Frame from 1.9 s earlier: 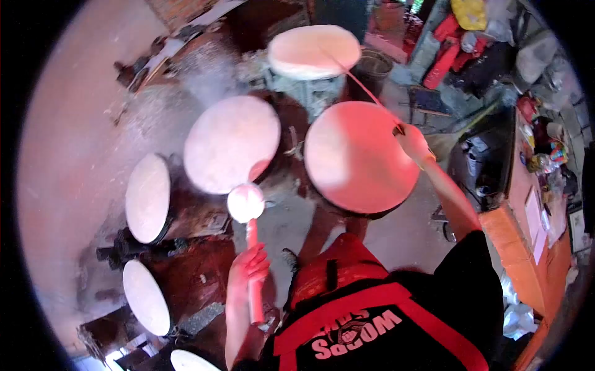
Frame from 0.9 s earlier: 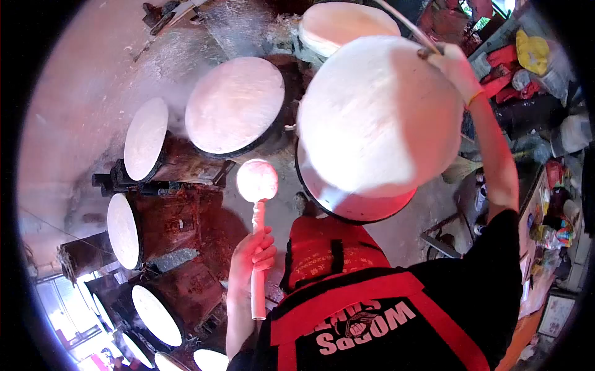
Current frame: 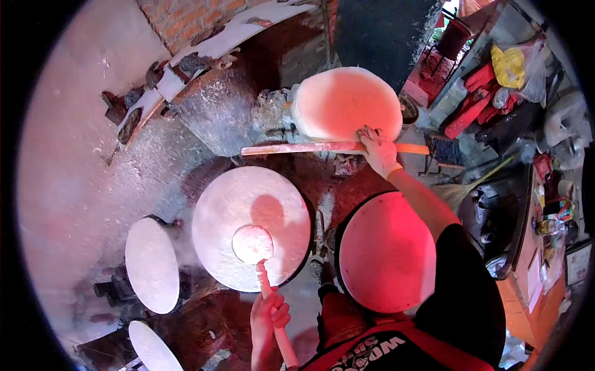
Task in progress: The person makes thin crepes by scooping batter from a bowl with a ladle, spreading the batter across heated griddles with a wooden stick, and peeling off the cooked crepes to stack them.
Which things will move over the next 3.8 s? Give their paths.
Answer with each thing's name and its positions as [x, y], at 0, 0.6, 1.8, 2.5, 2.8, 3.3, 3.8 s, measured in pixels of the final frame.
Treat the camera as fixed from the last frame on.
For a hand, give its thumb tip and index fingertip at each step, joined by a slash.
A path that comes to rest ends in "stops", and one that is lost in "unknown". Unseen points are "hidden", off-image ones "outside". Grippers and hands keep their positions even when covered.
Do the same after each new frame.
metal ladle with pale handle: [263, 276] [442, 295] [376, 358] [362, 370] [376, 366] [402, 359] [403, 367]
long flat wooden stick: [330, 147] [459, 267] [429, 265] [416, 277] [454, 257] [439, 237] [427, 247]
left hand: [273, 295]/[277, 288] [436, 313]/[433, 307] [391, 358]/[391, 353] [372, 368]/[381, 367] [386, 360]/[391, 356] [408, 355]/[411, 348] [409, 362]/[412, 356]
right hand: [366, 149]/[362, 134] [489, 280]/[488, 270] [425, 280]/[426, 268] [419, 291]/[415, 281] [452, 275]/[446, 265] [447, 251]/[439, 243] [443, 251]/[433, 246]

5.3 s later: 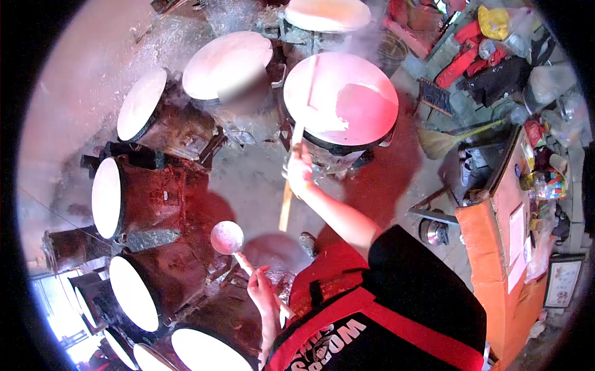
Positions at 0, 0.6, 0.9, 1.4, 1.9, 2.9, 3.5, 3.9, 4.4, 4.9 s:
metal ladle with pale handle: [244, 262] [270, 233] [299, 221] [329, 199] [325, 195] [320, 197] [344, 138] [322, 154] [261, 290] outside
long flat wooden stick: [298, 134] [335, 157] [386, 138] [397, 109] [369, 124] [370, 136] [355, 148] [357, 162] [255, 195] [217, 364]
left hand: [260, 268]/[269, 267] [280, 242]/[291, 241] [312, 226]/[320, 227] [335, 212]/[329, 207] [331, 213]/[335, 214] [326, 212]/[326, 217] [346, 137]/[346, 139] [325, 165]/[328, 166] [265, 285]/[268, 289] outside
right hand: [297, 144]/[293, 146] [348, 171]/[342, 167] [393, 155]/[385, 150] [402, 124]/[397, 120] [373, 136]/[372, 129] [387, 158]/[384, 146] [374, 177]/[370, 166] [381, 183]/[377, 168] [313, 210]/[299, 195] [211, 343]/[210, 340]

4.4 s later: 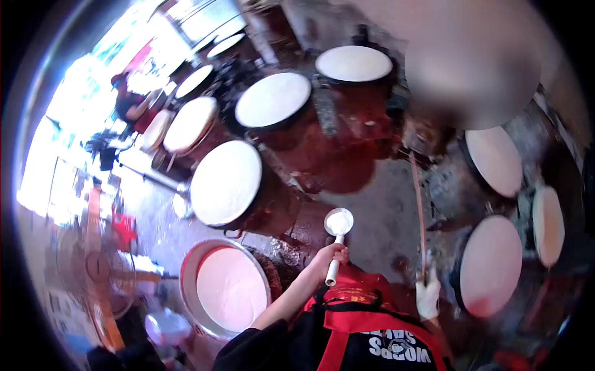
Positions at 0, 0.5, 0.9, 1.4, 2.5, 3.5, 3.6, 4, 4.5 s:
metal ladle with pale handle: [338, 241] [224, 236] hidden hidden [384, 70] [401, 46] [402, 45] [388, 48] [374, 55]
long flat wooden stick: [421, 223] [230, 194] [218, 225] [252, 119] [474, 86] [468, 82] [468, 83] [453, 63] [402, 57]
thin round cooked crepe: [442, 82] [442, 82] [442, 82] [442, 82] [442, 82] [437, 99] [437, 100] [440, 74] [439, 74]
left hand: [343, 245]/[341, 248] [233, 236]/[234, 238] [241, 256]/[245, 256] [237, 176]/[243, 175] [380, 72]/[385, 74] [399, 46]/[403, 48] [400, 45]/[404, 47] [388, 49]/[392, 52] [375, 58]/[378, 59]
right hand: [417, 275]/[427, 260] [258, 189]/[261, 188] [231, 222]/[231, 224] [277, 127]/[280, 129] [473, 88]/[473, 92] [473, 93]/[471, 92] [474, 95]/[472, 95] [450, 61]/[452, 65] [410, 68]/[414, 65]

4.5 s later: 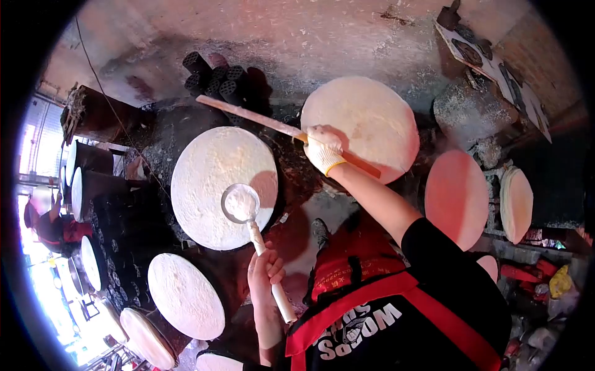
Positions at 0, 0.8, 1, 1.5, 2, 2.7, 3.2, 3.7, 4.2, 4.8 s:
metal ladle with pale handle: [257, 238] [362, 222] [399, 212] [429, 217] [358, 341] outside outside outside outside outside
long flat wooden stick: [284, 129] [570, 181] [568, 226] [526, 246] [491, 211] outside outside outside outside [327, 341]
thin round cooked crepe: [360, 129] [527, 135] [546, 175] [513, 205] stops
left hand: [265, 251]/[270, 242] [360, 234]/[367, 228] [392, 227]/[399, 218] [431, 234]/[428, 224] [359, 347]/[366, 339] outside outside outside outside outside
right hand: [307, 147]/[311, 133] [567, 168]/[564, 171] [563, 219]/[561, 220] [520, 242]/[519, 243] [482, 227]/[479, 224] outside outside outside outside [370, 345]/[364, 340]

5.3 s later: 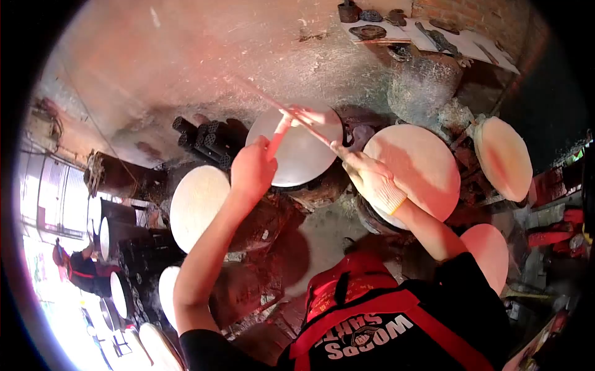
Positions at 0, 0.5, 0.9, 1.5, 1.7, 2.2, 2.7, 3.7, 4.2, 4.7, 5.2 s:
metal ladle with pale handle: [279, 134] [294, 125] [231, 96] [201, 171] [206, 183] [212, 202] [226, 216] [244, 229] [230, 224] [206, 279] [217, 281]
long flat wooden stick: [311, 132] [336, 149] [325, 149] [300, 145] [306, 147] [324, 139] [336, 130] [301, 140] [325, 179] [242, 173] [276, 189]
left hand: [269, 160]/[265, 149] [297, 136]/[294, 135] [237, 116]/[238, 107] [221, 198]/[215, 193] [223, 206]/[222, 206] [223, 212]/[232, 209] [250, 222]/[251, 227] [253, 234]/[255, 233] [235, 236]/[242, 239] [212, 289]/[219, 288] [222, 291]/[229, 289]
right hand: [349, 170]/[338, 148] [338, 181]/[343, 169] [321, 162]/[326, 154] [299, 155]/[301, 150] [304, 160]/[307, 153] [318, 149]/[320, 144] [339, 139]/[336, 134] [333, 140]/[325, 140] [353, 192]/[347, 186] [242, 179]/[246, 173] [273, 196]/[277, 186]

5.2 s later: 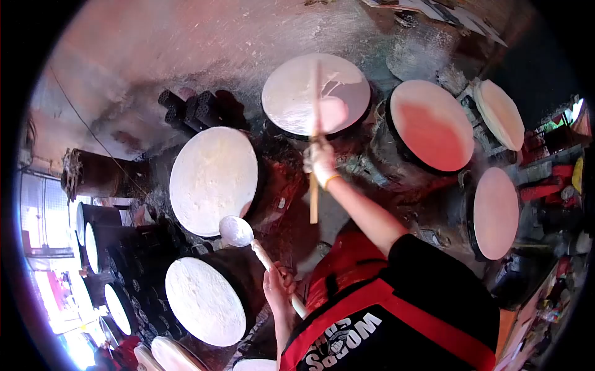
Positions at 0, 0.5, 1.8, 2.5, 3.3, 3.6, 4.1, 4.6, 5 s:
metal ladle with pale handle: [261, 255] [294, 217] [334, 168] [330, 123] [281, 115] [290, 115] [309, 149] [309, 334] outside
long flat wooden stick: [316, 134] [349, 127] [369, 108] [358, 132] [351, 133] [340, 123] [351, 131] [290, 200] outside
left hand: [270, 266]/[278, 262] [304, 228]/[308, 225] [343, 178]/[344, 179] [335, 126]/[332, 130] [287, 115]/[285, 116] [294, 113]/[292, 112] [309, 159]/[316, 154] [321, 333]/[323, 328] outside
right hand: [314, 143]/[315, 133] [354, 139]/[348, 135] [370, 115]/[366, 109] [374, 147]/[367, 140] [367, 157]/[363, 144] [360, 139]/[355, 129] [378, 138]/[369, 130] [335, 216]/[321, 203] [292, 353]/[292, 348]

